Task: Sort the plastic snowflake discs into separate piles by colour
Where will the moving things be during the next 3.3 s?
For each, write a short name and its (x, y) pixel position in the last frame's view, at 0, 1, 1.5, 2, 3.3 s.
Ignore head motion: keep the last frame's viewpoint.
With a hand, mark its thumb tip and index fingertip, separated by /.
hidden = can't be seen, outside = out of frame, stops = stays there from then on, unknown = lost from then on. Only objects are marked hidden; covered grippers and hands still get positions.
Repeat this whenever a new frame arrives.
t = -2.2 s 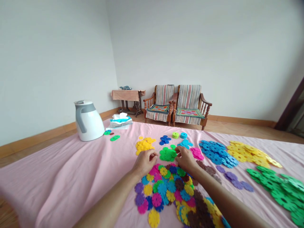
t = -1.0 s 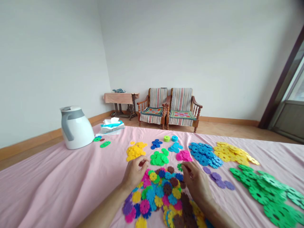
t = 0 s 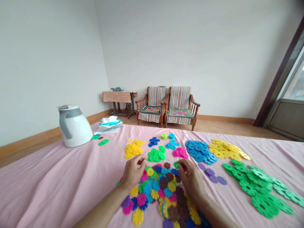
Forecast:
left hand: (145, 161)/(148, 161) (145, 162)/(148, 163) (146, 162)/(149, 162) (147, 164)/(149, 164) (147, 154)/(146, 156)

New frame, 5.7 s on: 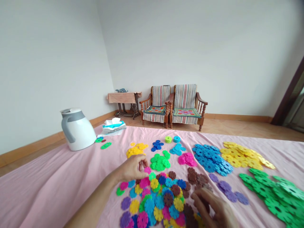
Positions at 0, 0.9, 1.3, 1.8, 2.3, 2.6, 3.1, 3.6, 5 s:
pink snowflake disc: hidden hidden (146, 182) (146, 182) (160, 167) (180, 160) (181, 162) (181, 162) hidden
left hand: (147, 176)/(149, 169) (168, 164)/(170, 164) (140, 187)/(146, 182) (140, 182)/(144, 182) (158, 164)/(157, 163) (176, 158)/(178, 158) (176, 159)/(178, 159) (167, 167)/(171, 168) (161, 193)/(162, 182)

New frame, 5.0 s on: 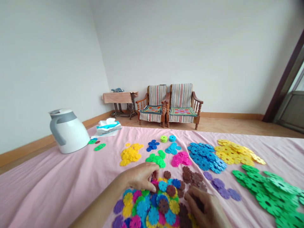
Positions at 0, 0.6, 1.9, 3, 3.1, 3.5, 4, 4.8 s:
pink snowflake disc: (155, 184) (156, 182) hidden (168, 163) (173, 159) (178, 155) hidden hidden
brown snowflake disc: (171, 190) (171, 190) (171, 190) (171, 190) (171, 190) (171, 190) (171, 190) (181, 191)
left hand: (156, 194)/(156, 183) (157, 186)/(157, 182) (166, 163)/(168, 163) (165, 162)/(167, 162) (171, 158)/(173, 159) (174, 153)/(177, 153) (168, 193)/(171, 184) (182, 197)/(186, 190)
right hand: (185, 194)/(192, 210) (185, 195)/(193, 210) (183, 194)/(190, 211) (184, 195)/(191, 211) (183, 194)/(191, 210) (184, 196)/(190, 211) (184, 196)/(190, 212) (186, 191)/(187, 193)

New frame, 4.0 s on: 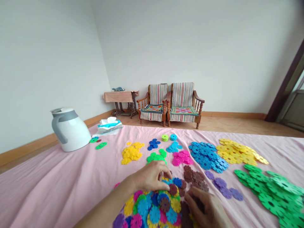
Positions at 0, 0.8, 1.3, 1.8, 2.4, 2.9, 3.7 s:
brown snowflake disc: (172, 189) (182, 189) (182, 185) hidden hidden hidden hidden
left hand: (169, 192)/(172, 183) (183, 196)/(188, 189) (179, 191)/(182, 188) (166, 187)/(169, 191) (171, 196)/(171, 199) (172, 199)/(169, 200) (175, 202)/(172, 203)
right hand: (185, 195)/(191, 211) (187, 190)/(188, 192) (194, 189)/(187, 190) (189, 199)/(178, 191) (184, 202)/(176, 195) (186, 203)/(178, 195) (183, 205)/(176, 195)

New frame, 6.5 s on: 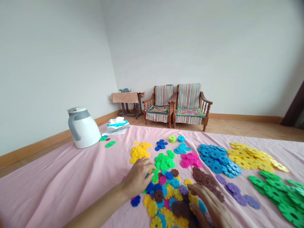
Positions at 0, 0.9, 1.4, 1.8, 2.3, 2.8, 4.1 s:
green snowflake disc: (155, 172) (158, 165) hidden hidden hidden hidden hidden
dark blue snowflake disc: (169, 176) (169, 176) (169, 176) (169, 176) (172, 174) (175, 172) (176, 173)
left hand: (154, 174)/(157, 175) (154, 164)/(157, 166) (161, 170)/(166, 171) (166, 176)/(171, 173) (165, 168)/(166, 172) (173, 175)/(174, 179) (155, 158)/(156, 163)
right hand: (196, 207)/(188, 190) (194, 204)/(187, 193) (194, 206)/(186, 197) (193, 204)/(185, 199) (195, 206)/(187, 199) (177, 181)/(177, 183) (181, 175)/(176, 174)

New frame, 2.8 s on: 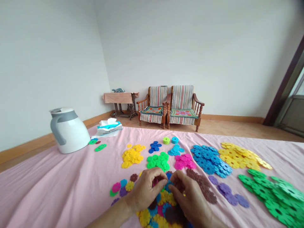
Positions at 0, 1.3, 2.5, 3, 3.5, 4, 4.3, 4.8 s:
dark blue snowflake disc: (169, 175) (170, 176) (151, 159) (152, 150) stops
dark blue snowflake disc: hidden (142, 194) (142, 194) (142, 194) (142, 194) (142, 191) (142, 190) (152, 145)
left hand: (167, 180)/(168, 183) (148, 162)/(149, 167) (148, 159)/(149, 162) (150, 149)/(152, 148) (150, 187)/(149, 185) (141, 201)/(147, 189) (141, 195)/(143, 188) (150, 147)/(151, 145)
right hand: (171, 185)/(171, 188) (174, 179)/(170, 178) (171, 170)/(172, 178) (172, 172)/(171, 180) stops

